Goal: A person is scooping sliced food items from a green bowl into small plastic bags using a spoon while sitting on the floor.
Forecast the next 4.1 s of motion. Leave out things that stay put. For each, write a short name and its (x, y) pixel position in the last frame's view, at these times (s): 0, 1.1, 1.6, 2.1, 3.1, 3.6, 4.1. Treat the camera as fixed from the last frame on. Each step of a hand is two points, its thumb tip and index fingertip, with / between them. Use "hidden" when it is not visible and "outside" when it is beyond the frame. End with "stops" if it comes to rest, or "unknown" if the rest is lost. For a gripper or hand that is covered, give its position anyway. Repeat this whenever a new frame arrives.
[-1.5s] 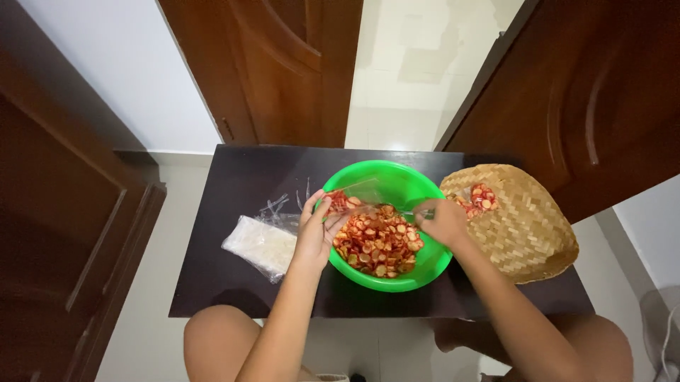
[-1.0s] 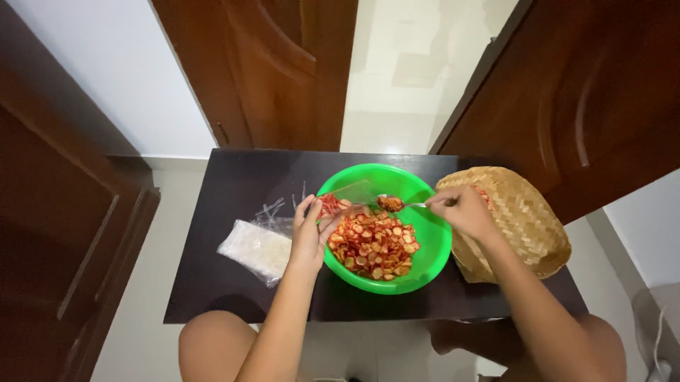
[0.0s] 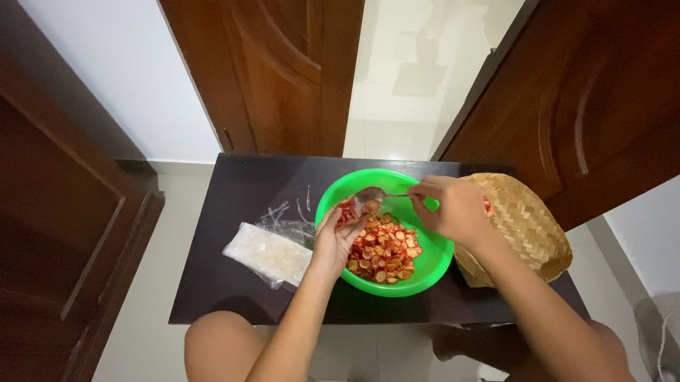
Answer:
metal spoon: (391, 195) (406, 195) (406, 203) (426, 210) (391, 211) (405, 205) (388, 221)
small clear plastic bag of red chips: (352, 209) (356, 210) (357, 213) (333, 199) (329, 199) (328, 202) (334, 203)
left hand: (339, 207)/(342, 203) (342, 208)/(345, 210) (344, 211)/(345, 205) (315, 200)/(318, 194) (309, 198)/(312, 192) (311, 200)/(313, 195) (317, 201)/(313, 194)
right hand: (414, 200)/(417, 200) (436, 199)/(433, 202) (433, 206)/(432, 209) (444, 220)/(442, 220) (396, 216)/(391, 209) (418, 208)/(418, 209) (393, 224)/(392, 221)

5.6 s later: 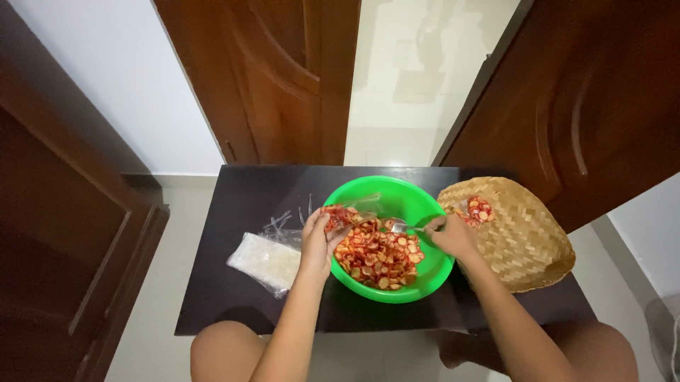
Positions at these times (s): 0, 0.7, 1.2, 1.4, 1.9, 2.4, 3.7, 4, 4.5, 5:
metal spoon: (411, 228) (403, 217) (435, 216) (438, 252) (433, 262) (444, 260) (411, 286) (415, 278) (397, 277) (394, 287)
small clear plastic bag of red chips: (343, 215) (366, 224) (342, 211) (343, 216) (347, 209) (344, 210) (368, 215) stops
left hand: (326, 212)/(322, 208) (352, 222)/(348, 213) (326, 219)/(330, 212) (328, 221)/(329, 206) (348, 227)/(331, 213) (343, 231)/(330, 215) (362, 237)/(353, 217) stops
right hand: (430, 232)/(427, 231) (421, 221)/(417, 213) (455, 227)/(455, 223) (459, 259)/(458, 258) (444, 276)/(436, 271) (450, 254)/(454, 247) (413, 298)/(412, 290) (424, 284)/(426, 288) (404, 302)/(398, 298) (403, 305)/(400, 298)

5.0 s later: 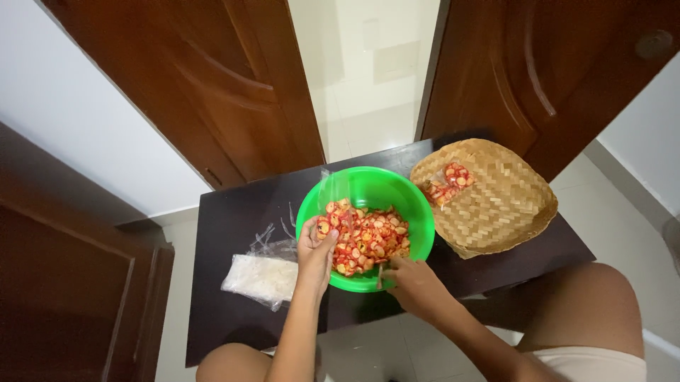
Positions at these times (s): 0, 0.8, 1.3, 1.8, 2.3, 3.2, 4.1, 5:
small clear plastic bag of red chips: (337, 213) (339, 218) (348, 226) (369, 229) (370, 225) (371, 221) (364, 221) (365, 224)
left hand: (332, 234)/(322, 218) (340, 234)/(323, 219) (358, 241)/(334, 221) (382, 258)/(362, 227) (375, 239)/(369, 235) (377, 241)/(362, 219) (378, 233)/(360, 211) (370, 237)/(362, 216)
right hand: (387, 290)/(384, 285) (396, 280)/(374, 265) (384, 265)/(379, 241) (374, 244)/(370, 230) (377, 235)/(374, 219) (388, 208)/(379, 206) (375, 223)/(372, 212) (377, 227)/(372, 224)

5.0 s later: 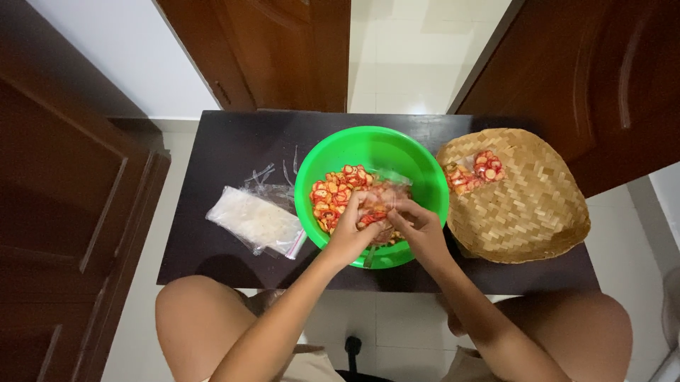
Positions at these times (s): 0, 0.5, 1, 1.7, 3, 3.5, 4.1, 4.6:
left hand: (382, 226)/(378, 200) (377, 209)/(378, 206) (375, 206)/(373, 192) (372, 207)/(365, 194) (389, 224)/(382, 202) (391, 235)/(390, 221) (379, 203)/(378, 193) (367, 197)/(365, 188)
right hand: (390, 215)/(386, 210) (393, 214)/(391, 211) (401, 201)/(398, 203) (396, 197)/(394, 185) (403, 189)/(394, 187) (409, 191)/(407, 193) (399, 193)/(397, 194) (401, 192)/(398, 192)

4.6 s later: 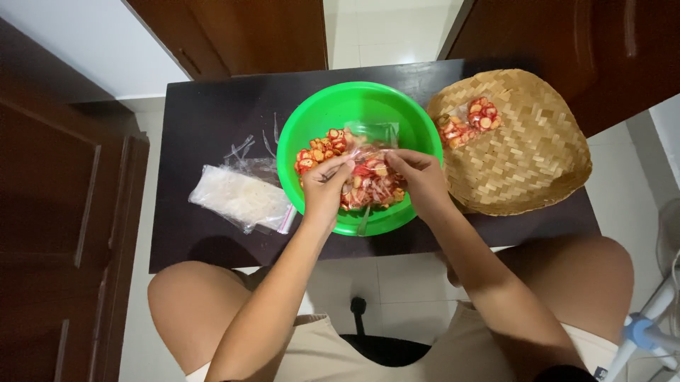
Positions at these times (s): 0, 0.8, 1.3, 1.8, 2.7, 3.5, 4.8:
left hand: (353, 167)/(350, 157) (345, 168)/(345, 159) (353, 171)/(356, 162) (348, 173)/(349, 164) (345, 166)/(346, 163) (358, 177)/(354, 171) (340, 175)/(335, 170)
right hand: (389, 157)/(386, 158) (389, 163)/(388, 155) (393, 163)/(392, 156) (391, 170)/(387, 158) (393, 171)/(389, 164) (387, 174)/(375, 148) (390, 163)/(380, 181)

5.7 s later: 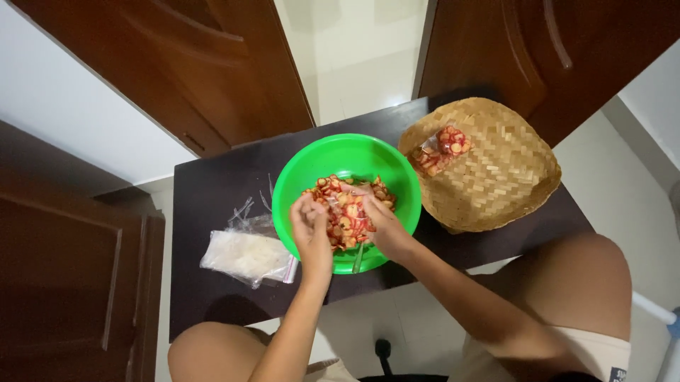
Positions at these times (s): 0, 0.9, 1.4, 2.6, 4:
left hand: (323, 211)/(308, 194) (328, 215)/(330, 246) (324, 215)/(329, 243) (336, 212)/(334, 242) (324, 211)/(326, 243)
right hand: (365, 203)/(345, 191) (366, 206)/(374, 232) (365, 205)/(372, 231) (369, 205)/(376, 229) (362, 208)/(357, 193)

